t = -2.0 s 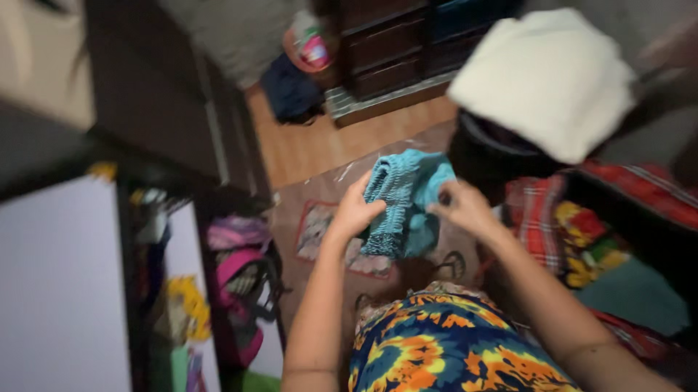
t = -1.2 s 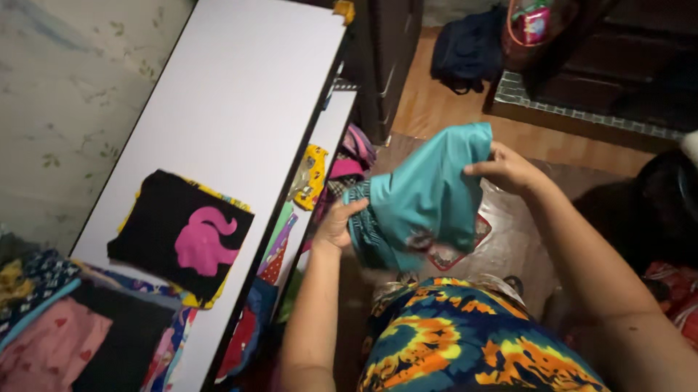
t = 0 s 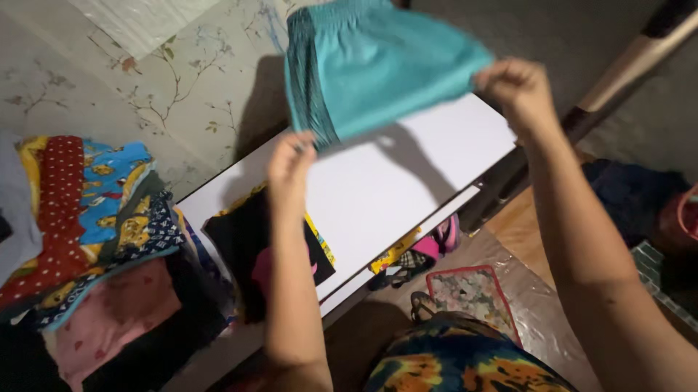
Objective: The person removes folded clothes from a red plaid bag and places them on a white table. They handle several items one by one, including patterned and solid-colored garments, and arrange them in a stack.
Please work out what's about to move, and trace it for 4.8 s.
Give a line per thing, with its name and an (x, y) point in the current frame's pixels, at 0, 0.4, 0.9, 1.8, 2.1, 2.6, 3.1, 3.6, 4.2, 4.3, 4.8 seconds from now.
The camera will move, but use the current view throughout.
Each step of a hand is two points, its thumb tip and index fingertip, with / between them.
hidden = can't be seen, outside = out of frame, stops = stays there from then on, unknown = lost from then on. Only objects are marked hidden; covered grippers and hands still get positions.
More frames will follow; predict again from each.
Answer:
turquoise shorts with dark patterned stripe: (376, 74) (372, 142) (358, 155) stops
left hand: (309, 151)/(308, 141) (349, 209)/(349, 204) (356, 214)/(351, 201) outside outside outside outside outside outside outside outside
right hand: (488, 86)/(482, 80) (460, 145)/(454, 144) (463, 172)/(456, 156) outside outside outside outside outside outside outside outside

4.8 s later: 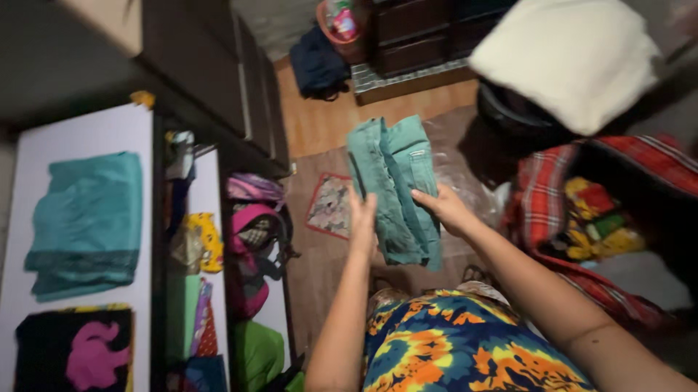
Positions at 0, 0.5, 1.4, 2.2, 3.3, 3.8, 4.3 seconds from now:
sage green shorts: (395, 192) (327, 181) (287, 238) (168, 275) outside (65, 207) (79, 203)
left hand: (376, 199)/(351, 184) (295, 221)/(279, 214) (262, 222)/(270, 212) (122, 314)/(134, 293) outside (88, 270)/(73, 259) (89, 220)/(70, 229)
right hand: (415, 195)/(409, 193) (382, 169)/(372, 168) (369, 187)/(373, 176) (205, 198)/(191, 182) outside (102, 141)/(92, 146) (93, 198)/(69, 188)

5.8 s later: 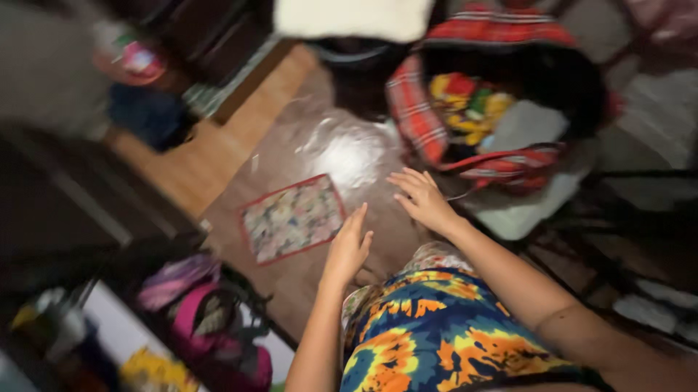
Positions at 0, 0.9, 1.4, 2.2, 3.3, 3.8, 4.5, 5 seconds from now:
light gray shorts: (529, 127) (516, 113) (506, 128) (444, 99) (227, 330) outside outside outside
left hand: (371, 232)/(363, 202) (453, 162)/(456, 157) (452, 165)/(454, 158) (400, 142)/(378, 126) outside outside outside outside
right hand: (397, 199)/(390, 179) (485, 132)/(504, 132) (492, 139)/(494, 142) (468, 106)/(445, 95) (236, 232)/(215, 221) outside outside outside

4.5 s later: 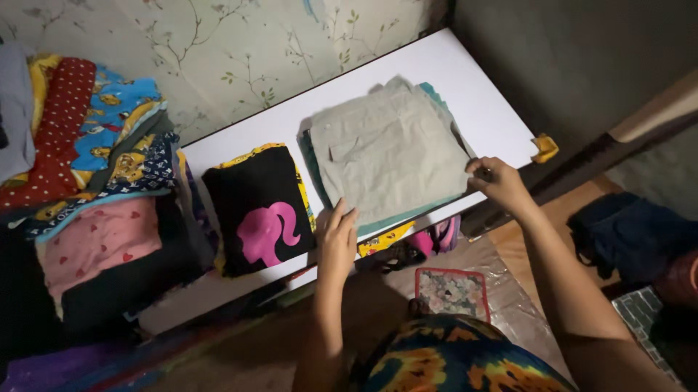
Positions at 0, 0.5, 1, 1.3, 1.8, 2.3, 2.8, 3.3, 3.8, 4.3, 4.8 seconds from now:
sage green shorts: (404, 218) (404, 218) (404, 218) (404, 218) (404, 218) (404, 218) (404, 218) (404, 218) (404, 218) (335, 231) (295, 203)
light gray shorts: (390, 155) (381, 151) (381, 151) (381, 151) (381, 151) (381, 151) (381, 151) (381, 151) (381, 151) (334, 221) (290, 198)
black top with pink print, bundled with yellow clothes: (260, 210) (252, 198) (260, 199) (255, 173) (261, 120) (398, 134) (385, 159) (394, 152) (391, 165) (322, 163) (249, 155)
left hand: (351, 228)/(355, 211) (306, 223)/(297, 209) (259, 257)/(268, 250) (247, 215)/(257, 212) (239, 131)/(241, 124) (324, 129)/(337, 122) (335, 165)/(330, 159) (370, 148)/(364, 128) (337, 171)/(321, 148) (293, 196)/(266, 180) (281, 204)/(259, 180)
right hand: (473, 178)/(472, 170) (373, 183)/(372, 153) (367, 186)/(365, 158) (365, 195)/(365, 167) (377, 210)/(376, 191) (481, 215)/(474, 210) (453, 185)/(473, 167) (451, 181)/(409, 175) (462, 185)/(489, 157) (380, 175)/(398, 148) (312, 161)/(324, 132)

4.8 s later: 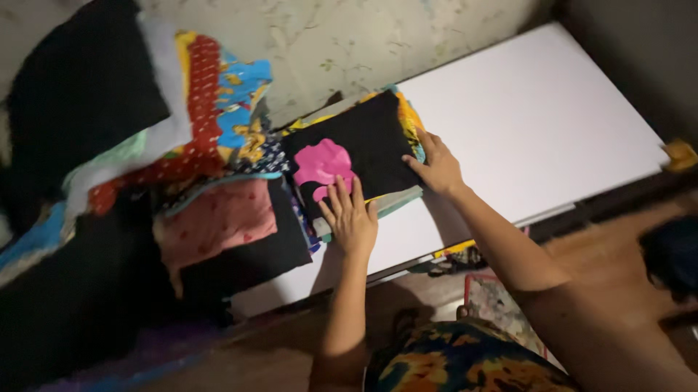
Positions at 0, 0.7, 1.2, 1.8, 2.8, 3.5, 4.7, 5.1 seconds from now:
light gray shorts: (387, 199) (385, 183) stops
black top with pink print, bundled with yellow clothes: (351, 152) (349, 129) stops
multicolored Winnie the Pooh garment: hidden hidden outside outside outside outside outside (485, 307)
left hand: (374, 203)/(353, 178) outside outside outside outside outside (435, 332)/(444, 321) (424, 266)/(432, 260)
right hand: (407, 160)/(421, 129) outside/(567, 380) outside outside outside outside outside (558, 296)/(552, 274)

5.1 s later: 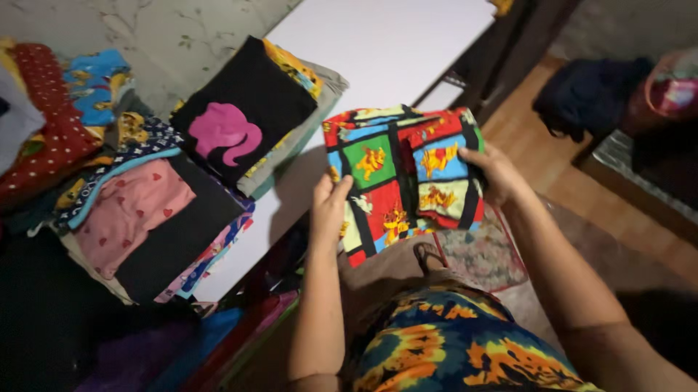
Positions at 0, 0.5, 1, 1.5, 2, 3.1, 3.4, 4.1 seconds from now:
multicolored Winnie the Pooh garment: (404, 177) (360, 107) (412, 74) (432, 71) (428, 75) (240, 95) (255, 97) hidden
left hand: (348, 178)/(353, 170) (333, 141)/(327, 134) (374, 87)/(364, 78) (411, 57)/(407, 29) (395, 75)/(381, 59) (255, 148)/(216, 147) (313, 184)/(291, 165) (514, 318)/(528, 303)
right hand: (462, 151)/(454, 141) (388, 113)/(387, 73) (446, 45)/(439, 37) (474, 41)/(472, 34) (454, 83)/(446, 87) (315, 104)/(305, 78) (369, 158)/(359, 136) (577, 358)/(585, 343)

